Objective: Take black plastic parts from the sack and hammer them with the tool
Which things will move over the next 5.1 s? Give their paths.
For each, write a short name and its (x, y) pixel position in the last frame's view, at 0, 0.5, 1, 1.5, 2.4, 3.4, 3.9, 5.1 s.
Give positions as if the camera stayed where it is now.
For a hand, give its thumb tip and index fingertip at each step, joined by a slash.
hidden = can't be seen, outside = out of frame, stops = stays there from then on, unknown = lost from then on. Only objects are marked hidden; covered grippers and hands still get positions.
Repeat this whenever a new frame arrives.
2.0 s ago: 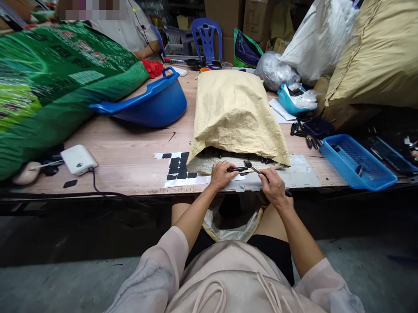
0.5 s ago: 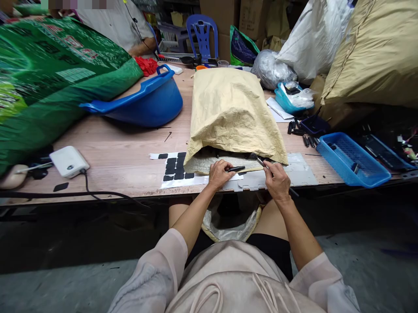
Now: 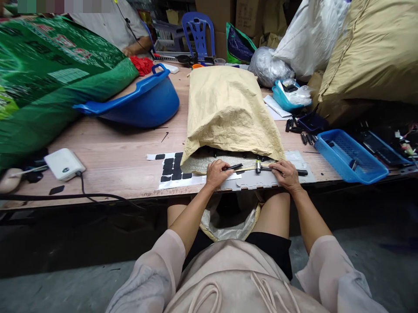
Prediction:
small hammer with black handle: (278, 170) (277, 170) (276, 170) (276, 170) (277, 169) (255, 178) (264, 171) (276, 169)
black plastic part: (233, 167) (236, 175) hidden hidden hidden hidden hidden hidden
black plastic part: hidden hidden hidden (240, 155) (233, 167) (230, 169) (232, 168) (242, 211)
left hand: (230, 171)/(230, 170) (233, 173)/(233, 173) (243, 204)/(244, 201) (244, 157)/(242, 158) (232, 171)/(230, 168) (232, 171)/(231, 169) (231, 172)/(230, 169) (239, 213)/(239, 211)
right hand: (273, 169)/(268, 167) (273, 170)/(269, 166) (272, 170)/(269, 167) (271, 171)/(268, 167) (272, 169)/(270, 167) (249, 175)/(240, 168) (260, 169)/(254, 160) (273, 170)/(269, 167)

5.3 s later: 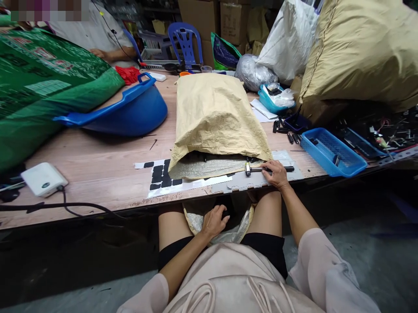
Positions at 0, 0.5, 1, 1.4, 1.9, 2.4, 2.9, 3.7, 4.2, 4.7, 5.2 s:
small hammer with black handle: (266, 169) (266, 168) (266, 169) (267, 169) (249, 175) (250, 172) (259, 169) stops
black plastic part: hidden (205, 156) (222, 170) (224, 168) (223, 169) (224, 168) (223, 169) (222, 169) (234, 209) hidden hidden
left hand: (227, 218)/(228, 214) (208, 155)/(205, 157) (220, 174)/(220, 172) (224, 171)/(223, 169) (226, 172)/(225, 169) (226, 171)/(225, 169) (224, 172)/(223, 169) (223, 172)/(221, 169) (234, 211)/(235, 208) (228, 179)/(228, 180) (218, 147)/(218, 143)
right hand: (263, 170)/(260, 167) (263, 170)/(260, 168) (263, 170)/(260, 168) (263, 169)/(261, 169) (242, 170)/(237, 164) (243, 171)/(237, 164) (254, 167)/(249, 164) (255, 170)/(252, 167) stops

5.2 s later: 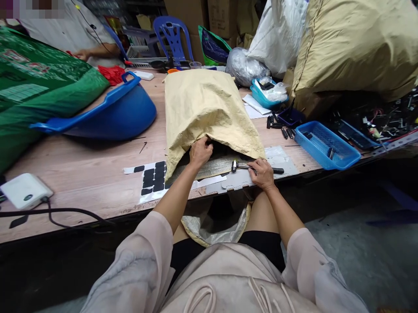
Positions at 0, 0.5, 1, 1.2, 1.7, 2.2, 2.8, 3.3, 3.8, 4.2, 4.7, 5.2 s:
small hammer with black handle: (255, 168) (254, 168) (254, 168) (255, 168) (255, 167) (255, 167) (256, 168) (255, 168) (239, 179) (242, 178) (259, 166) (261, 165)
black plastic part: hidden hidden (199, 159) (201, 162) (215, 169) (216, 169) stops
left hand: (210, 146)/(210, 143) (210, 159)/(208, 158) (203, 161)/(198, 159) (202, 166)/(201, 166) (215, 173)/(216, 170) (219, 171)/(218, 167) (217, 171)/(215, 167) (218, 173)/(218, 170) stops
right hand: (250, 168)/(247, 165) (249, 168)/(246, 165) (250, 168)/(246, 165) (249, 168)/(246, 165) (249, 168)/(246, 165) (250, 167)/(247, 165) (250, 167)/(247, 165) (249, 164)/(244, 161) (234, 176)/(225, 170) (238, 175)/(230, 169) (254, 164)/(249, 160) (257, 165)/(253, 162)

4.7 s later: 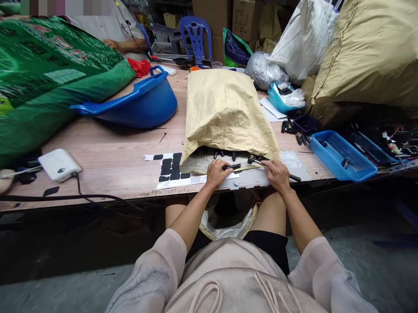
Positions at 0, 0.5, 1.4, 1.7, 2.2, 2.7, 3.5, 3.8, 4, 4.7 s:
small hammer with black handle: (271, 169) (272, 168) (272, 167) (272, 168) (271, 168) (271, 167) (271, 170) (258, 174) stops
black plastic part: hidden hidden hidden (229, 154) (231, 156) (234, 165) stops
left hand: (229, 169)/(230, 167) (229, 169)/(230, 168) (240, 191)/(242, 189) (234, 155)/(229, 157) (228, 158)/(234, 153) (232, 167)/(234, 164) stops
right hand: (266, 165)/(261, 162) (268, 168)/(264, 164) (267, 168)/(264, 164) (267, 168)/(264, 165) (267, 168)/(264, 165) (268, 168)/(264, 165) (268, 167)/(265, 165) (255, 170)/(250, 164) (251, 174)/(245, 167) (254, 172)/(249, 165)

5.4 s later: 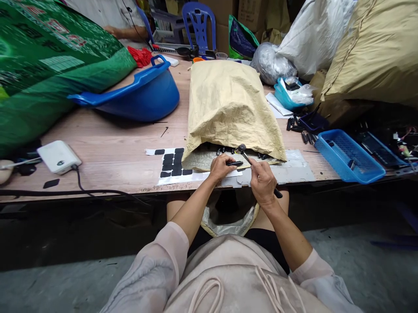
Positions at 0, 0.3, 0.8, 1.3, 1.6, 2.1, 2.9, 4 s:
small hammer with black handle: (258, 170) (257, 175) (265, 171) (265, 170) (260, 177) (257, 177) (268, 177) (267, 177)
right hand: (253, 168)/(247, 158) (253, 170)/(246, 163) (259, 166)/(253, 159) (260, 167)/(254, 157) (255, 173)/(248, 164) (252, 173)/(244, 166) (265, 172)/(260, 165) (264, 173)/(259, 165)

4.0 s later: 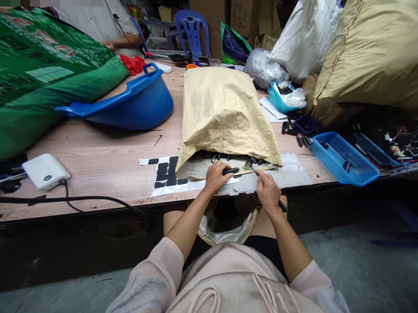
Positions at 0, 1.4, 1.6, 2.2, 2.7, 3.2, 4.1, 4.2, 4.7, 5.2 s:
small hammer with black handle: (265, 182) (274, 174) (272, 173) (272, 173) (272, 173) (272, 174) (260, 177) (257, 179) (257, 178) (270, 173)
black plastic part: (231, 170) (232, 170) (231, 170) (232, 218) hidden hidden hidden hidden hidden hidden
black plastic part: hidden hidden hidden hidden (216, 162) (212, 165) (229, 169) stops
left hand: (230, 174)/(231, 170) (232, 174)/(232, 170) (232, 173)/(231, 170) (231, 223)/(233, 216) (219, 167)/(222, 164) (213, 169)/(212, 167) (230, 173)/(231, 169) stops
right hand: (261, 178)/(256, 170) (269, 171)/(262, 168) (270, 172)/(265, 169) (268, 173)/(264, 169) (268, 173)/(264, 169) (268, 173)/(264, 169) (255, 173)/(250, 171) (251, 174)/(247, 170) (250, 174)/(245, 167) (263, 170)/(259, 165)

